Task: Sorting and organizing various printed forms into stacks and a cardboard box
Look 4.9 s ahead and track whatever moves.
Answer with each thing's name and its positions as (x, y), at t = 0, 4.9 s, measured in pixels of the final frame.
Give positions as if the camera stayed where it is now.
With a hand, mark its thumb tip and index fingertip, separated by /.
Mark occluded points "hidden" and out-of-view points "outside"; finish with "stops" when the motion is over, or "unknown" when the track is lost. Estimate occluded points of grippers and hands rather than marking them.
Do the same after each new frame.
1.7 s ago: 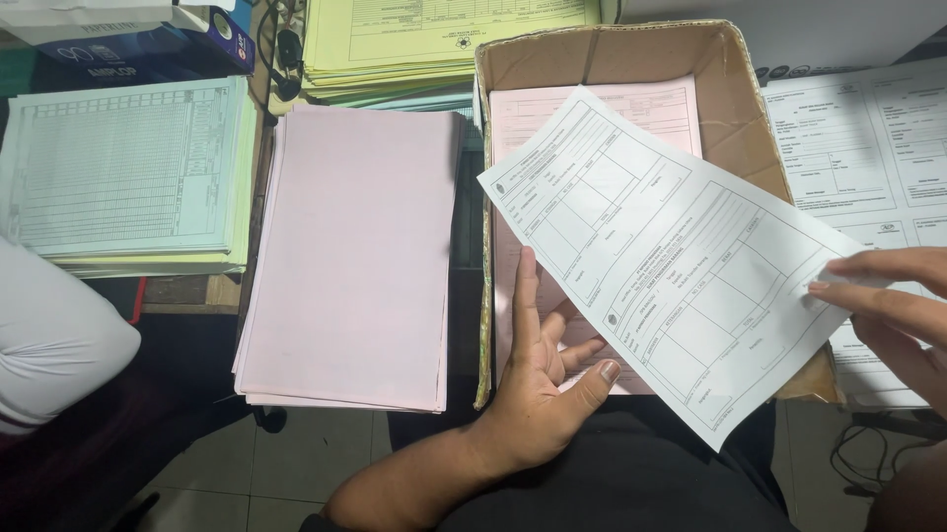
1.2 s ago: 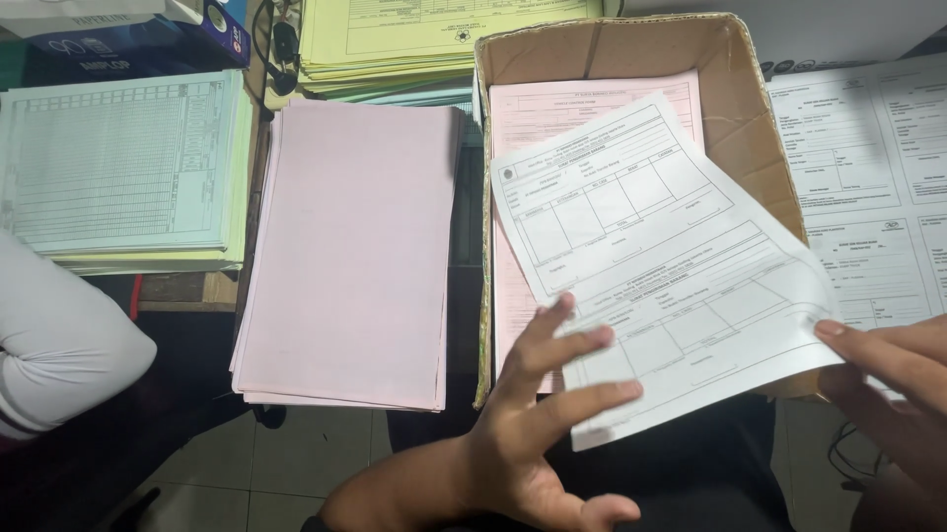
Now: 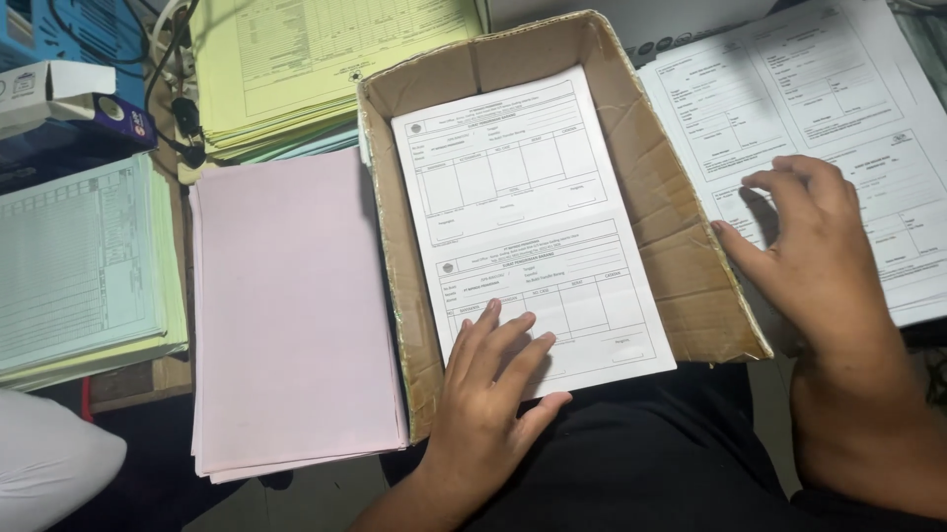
blank pink sheet: (293, 310) (281, 278)
left hand: (565, 395)/(549, 341) (282, 340)/(294, 328)

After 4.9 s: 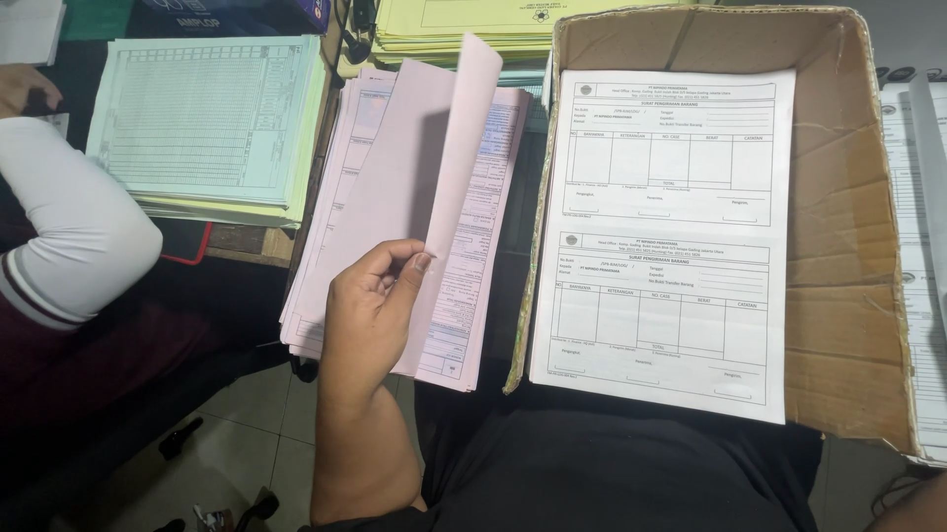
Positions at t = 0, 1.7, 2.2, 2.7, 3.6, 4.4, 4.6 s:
blank pink sheet: (422, 199) (634, 200) (683, 243) (675, 270) (582, 233) (582, 233) hidden
white four-panel form: hidden hidden hidden hidden (716, 276) (679, 262) (671, 258)
left hand: (425, 260)/(434, 253) (633, 376)/(651, 355) (754, 475)/(766, 367) (644, 466)/(728, 379) (688, 472)/(656, 310) (618, 429)/(561, 366) (589, 476)/outside

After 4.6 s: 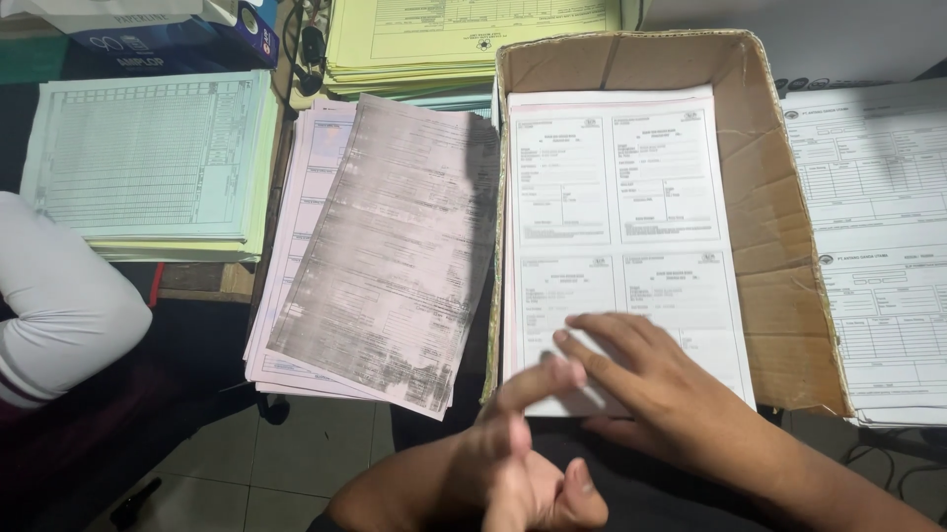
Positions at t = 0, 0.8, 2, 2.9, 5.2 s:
white form with two grid tables: (880, 244) (880, 244) (880, 244) (880, 244) (841, 232)
left hand: (565, 461)/(514, 513) (508, 388)/(444, 281) (574, 396)/(489, 356) (548, 498)/(545, 437) (448, 324)/(451, 299)
right hand: (589, 417)/(560, 336) (837, 299)/(863, 205) (916, 276)/(923, 200) (819, 267)/(858, 242) (838, 261)/(864, 254)

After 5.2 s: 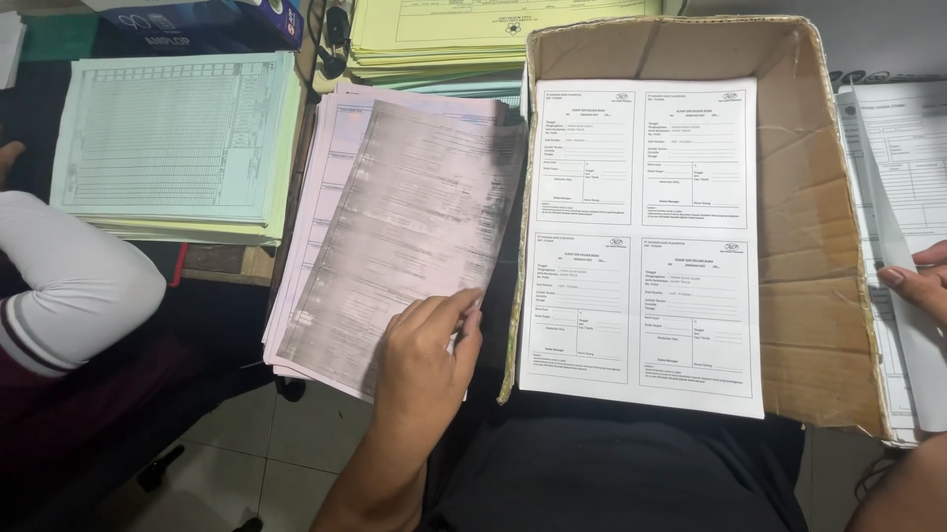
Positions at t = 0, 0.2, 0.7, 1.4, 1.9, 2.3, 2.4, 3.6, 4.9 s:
pink sheet with black smudges: (407, 248) (387, 234) (508, 237) (684, 289) (658, 248) (656, 236) (656, 235) (694, 245) (571, 250)
white form with two grid tables: (903, 236) (907, 234) (924, 243) outside outside outside outside outside (828, 258)
left hand: (471, 315)/(476, 289) (440, 295)/(443, 256) (558, 340)/(560, 342) (563, 252)/(555, 298) (676, 401)/(685, 400) (650, 398)/(665, 390) (644, 396)/(666, 389) (692, 432)/(692, 371) (683, 383)/(694, 351)
right hand: (887, 267)/(918, 261) (886, 267)/(918, 260) (886, 269)/(919, 259) (894, 265)/(922, 263) outside (939, 278)/outside (935, 277)/outside outside outside

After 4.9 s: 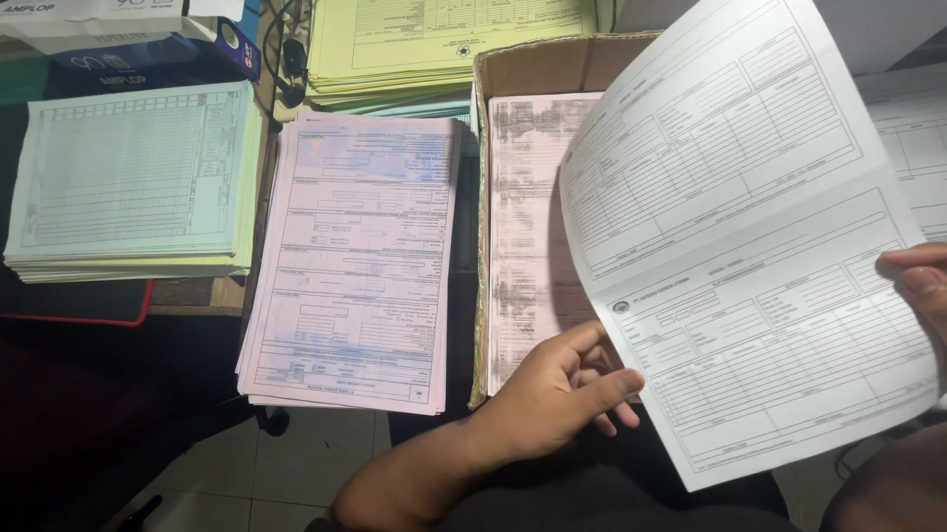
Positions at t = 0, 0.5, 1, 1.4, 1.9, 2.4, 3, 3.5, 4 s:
white form with two grid tables: (755, 244) (702, 288) (666, 256) (618, 250) (603, 239) stops
white two-part form: (910, 148) (910, 148) (910, 148) (910, 148) (910, 148) (910, 148) (910, 148) (910, 148) outside
left hand: (630, 371)/(644, 341) (582, 320)/(565, 403) (606, 472)/(562, 445) (593, 419)/(614, 421) (493, 413)/(465, 301) (574, 417)/(480, 306) (566, 399)/(479, 309) stops
right hand: (895, 269)/(874, 268) (869, 437)/(859, 345) (815, 385)/(800, 331) (730, 384)/(725, 354) (908, 358)/(860, 243) (683, 427)/(781, 280) (826, 445)/(813, 279) (805, 258)/(854, 193) (817, 255)/(831, 263)

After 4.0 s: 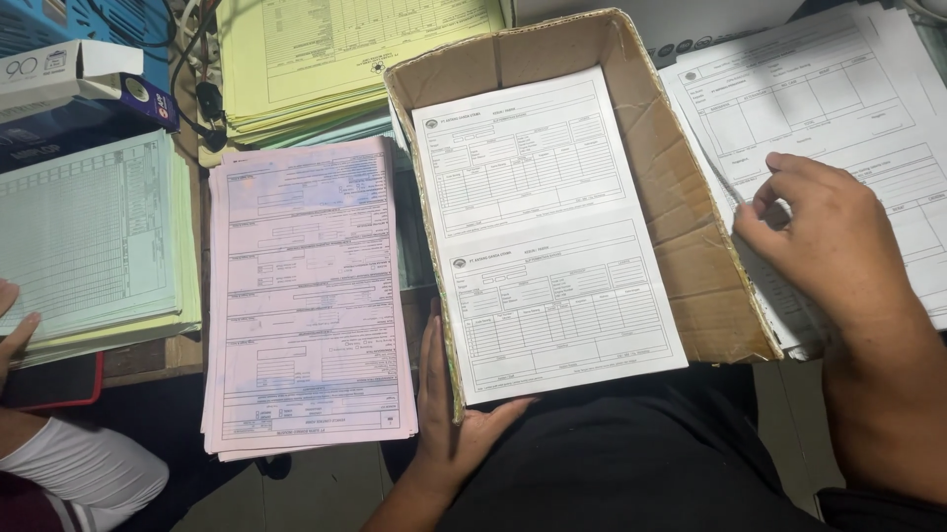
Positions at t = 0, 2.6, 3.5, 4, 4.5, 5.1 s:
pink form with blue smudges: (308, 293) (267, 232) (520, 255) (527, 243) stops
white two-part form: (821, 163) (757, 180) (791, 175) (724, 208) (536, 263) (526, 277)
left hand: (534, 396)/(433, 324) (317, 318)/(317, 307) (412, 263)/(434, 260) (586, 439)/(605, 415) (577, 448)/(519, 299) (500, 380)/(463, 289)
right hand: (744, 211)/(759, 216) (767, 196)/(771, 201) (785, 191)/(791, 196) (789, 258)/(755, 283) (584, 346)/(554, 336) (615, 400)/(563, 382)

